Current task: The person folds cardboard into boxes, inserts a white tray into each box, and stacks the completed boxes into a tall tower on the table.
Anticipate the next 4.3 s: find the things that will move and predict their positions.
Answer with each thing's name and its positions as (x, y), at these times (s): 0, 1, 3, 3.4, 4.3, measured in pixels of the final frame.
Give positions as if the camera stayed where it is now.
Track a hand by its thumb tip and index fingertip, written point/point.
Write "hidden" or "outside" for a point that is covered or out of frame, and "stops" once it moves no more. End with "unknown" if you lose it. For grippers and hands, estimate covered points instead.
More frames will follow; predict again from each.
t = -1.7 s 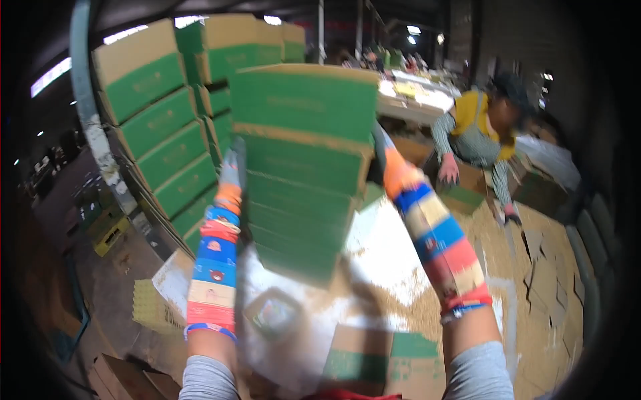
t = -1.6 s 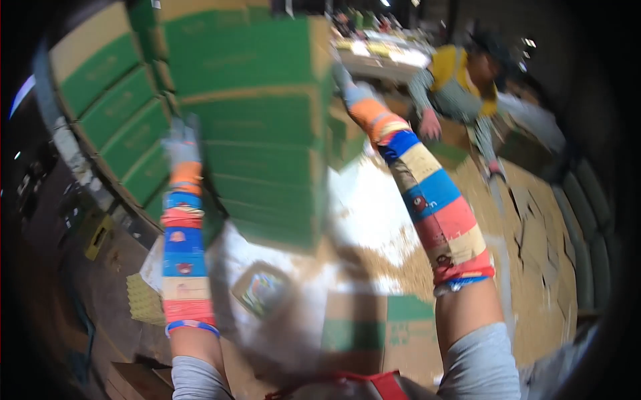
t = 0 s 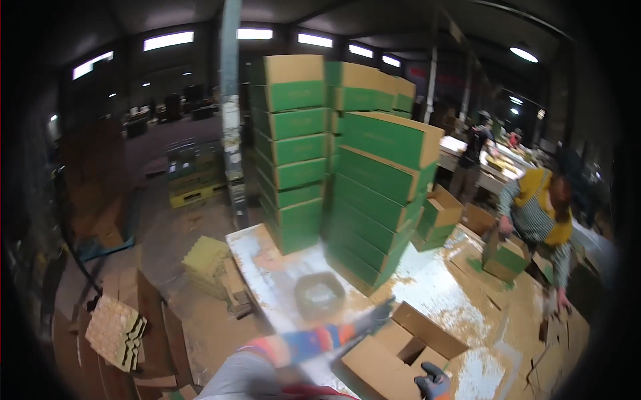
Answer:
green and brown cardboard box: (401, 360) (405, 366) (415, 373) stops
brown cardboard sheet: hidden hidden (521, 327) (521, 327) (539, 337)
left hand: (393, 349)/(404, 324) (358, 317)/(369, 313) (400, 334)/(399, 329) (369, 316)/(374, 309) (386, 330)/(388, 320)
right hand: (418, 383)/(420, 377) outside/(417, 399) (378, 379)/(395, 349) (417, 387)/(421, 375) (512, 366)/(525, 352)

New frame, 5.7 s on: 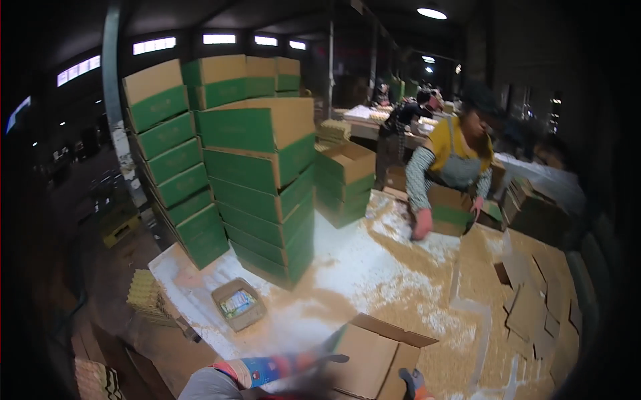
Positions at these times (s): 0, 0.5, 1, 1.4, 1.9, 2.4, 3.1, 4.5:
green and brown cardboard box: (376, 360) (382, 100) (292, 89) hidden hidden hidden hidden hidden
left hand: (348, 346)/(346, 330) (204, 127)/(203, 119) (245, 116)/(236, 115) (243, 301)/(216, 283) outside outside outside outside
right hand: (389, 363)/(392, 350) (400, 155)/(399, 147) (355, 120)/(354, 119) (270, 254)/(271, 247) outside outside outside outside

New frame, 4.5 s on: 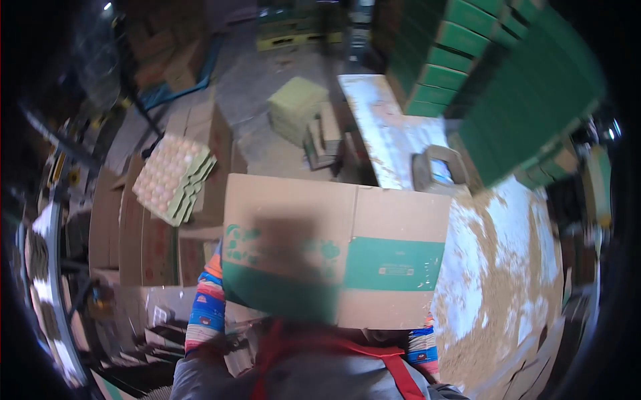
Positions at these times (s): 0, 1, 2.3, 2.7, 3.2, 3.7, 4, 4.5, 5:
green and brown cardboard box: (335, 250) (485, 318) (541, 351) (562, 346) (525, 329) (534, 341) (525, 331) (524, 335) (520, 344)
bundle of flattened boxes: (335, 252) (478, 317) (471, 345) stops
white foam tray with husks: hidden hidden hidden hidden hidden hidden hidden (482, 394) (466, 396)
left hand: (229, 240)/(245, 236) (399, 352)/(388, 351) (555, 309)/(546, 313) (568, 280)/(580, 269) (542, 281)/(553, 264) (541, 272)/(553, 256) (498, 267)/(507, 260) (534, 278)/(547, 270) (526, 295)/(538, 282)
right hand: (428, 304)/(410, 299) (497, 351)/(511, 349) (542, 360)/(559, 354) (527, 390)/(543, 383) (551, 346)/(569, 340) (536, 368)/(534, 361) (490, 372)/(504, 371) (470, 388)/(474, 389) outside

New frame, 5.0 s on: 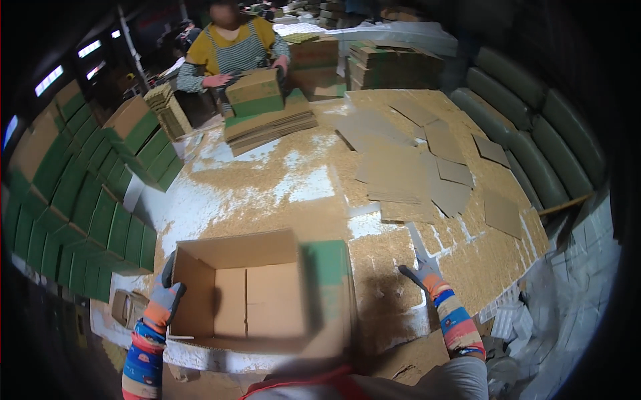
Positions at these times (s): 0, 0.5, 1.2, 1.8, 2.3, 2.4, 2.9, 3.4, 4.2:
green and brown cardboard box: (240, 290) (227, 295) (244, 308) (249, 302) stops
white foam tray with husks: (389, 272) (346, 172) (274, 270) (253, 306) stops
brown cardboard sheet: hidden hidden hidden (388, 189) (391, 164) (399, 167) (353, 190) (314, 173) (242, 314)
left hand: (179, 288)/(178, 257) (196, 268)/(188, 243) (201, 246)/(206, 234) (164, 299)/(163, 297) (150, 305)/(148, 304) (151, 301)/(148, 300) (140, 296)/(138, 293) (163, 305)/(161, 307) (166, 349)/(178, 311)
right hand: (398, 269)/(412, 251) (403, 154)/(389, 161) (283, 251)/(279, 225) (275, 281)/(281, 270) (376, 198)/(390, 179) (385, 187)/(409, 168) (383, 208)/(381, 203) (372, 191)/(370, 172) (302, 328)/(289, 321)

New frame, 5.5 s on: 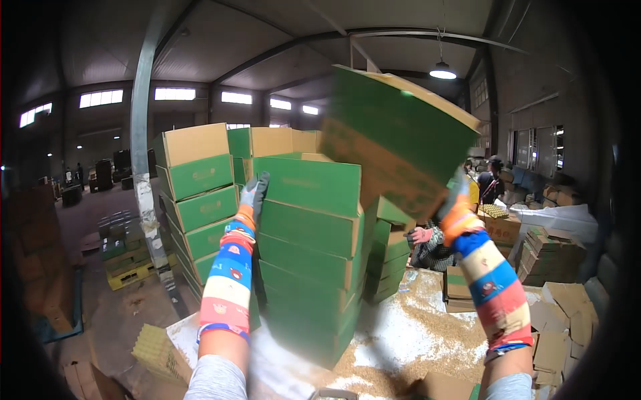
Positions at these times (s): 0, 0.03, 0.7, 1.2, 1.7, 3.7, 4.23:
green and brown cardboard box: (309, 228) (309, 228) (309, 228) (302, 216) hidden hidden hidden
green and brown cardboard box: (307, 183) (307, 183) (307, 183) (298, 176) hidden (411, 202) (411, 202)
green and brown cardboard box: (399, 140) (382, 139) (320, 138) (296, 135) hidden (412, 159) (412, 159)
green and brown cardboard box: hidden hidden hidden hidden outside (544, 336) hidden
tower of green boxes: (309, 270) (309, 270) (309, 270) (300, 233) (306, 249) stops
small carton of leaflets: (334, 395) (334, 395) (334, 395) (334, 395) outside outside outside
left hand: (262, 175)/(256, 168) (263, 177)/(259, 171) (273, 187)/(280, 189) (262, 199)/(264, 194) (308, 391)/(314, 377) outside/(414, 393) (512, 377)/(515, 350)
right hand: (462, 162)/(435, 160) (442, 157)/(416, 159) (353, 314)/(374, 270) (316, 330)/(344, 312) (361, 397)/(371, 374) (565, 331)/(566, 318) unknown

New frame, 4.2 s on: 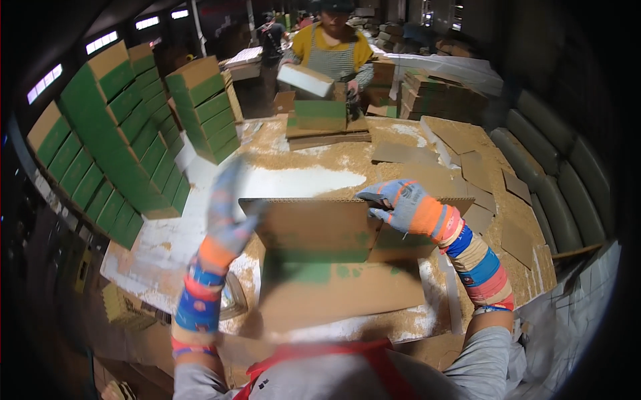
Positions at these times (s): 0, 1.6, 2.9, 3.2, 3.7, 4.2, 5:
green and brown cardboard box: (351, 228) (317, 248) (342, 240) (335, 244) (338, 257) (337, 243) (337, 243)
white foam tray with husks: (441, 256) (441, 256) (474, 286) (410, 179) (344, 233) (340, 250) (329, 271)
left hand: (255, 202)/(239, 168) (274, 236)/(281, 229) (273, 219)/(279, 188) (284, 219)/(284, 189) (284, 201)/(278, 189) (214, 288)/(212, 283) (220, 225)/(221, 217)
right hand: (379, 210)/(366, 193) (365, 243)/(369, 225) (493, 312)/(491, 301) (471, 203)/(447, 198) (390, 225)/(382, 226) (366, 268)/(372, 234) (389, 196)/(409, 184)

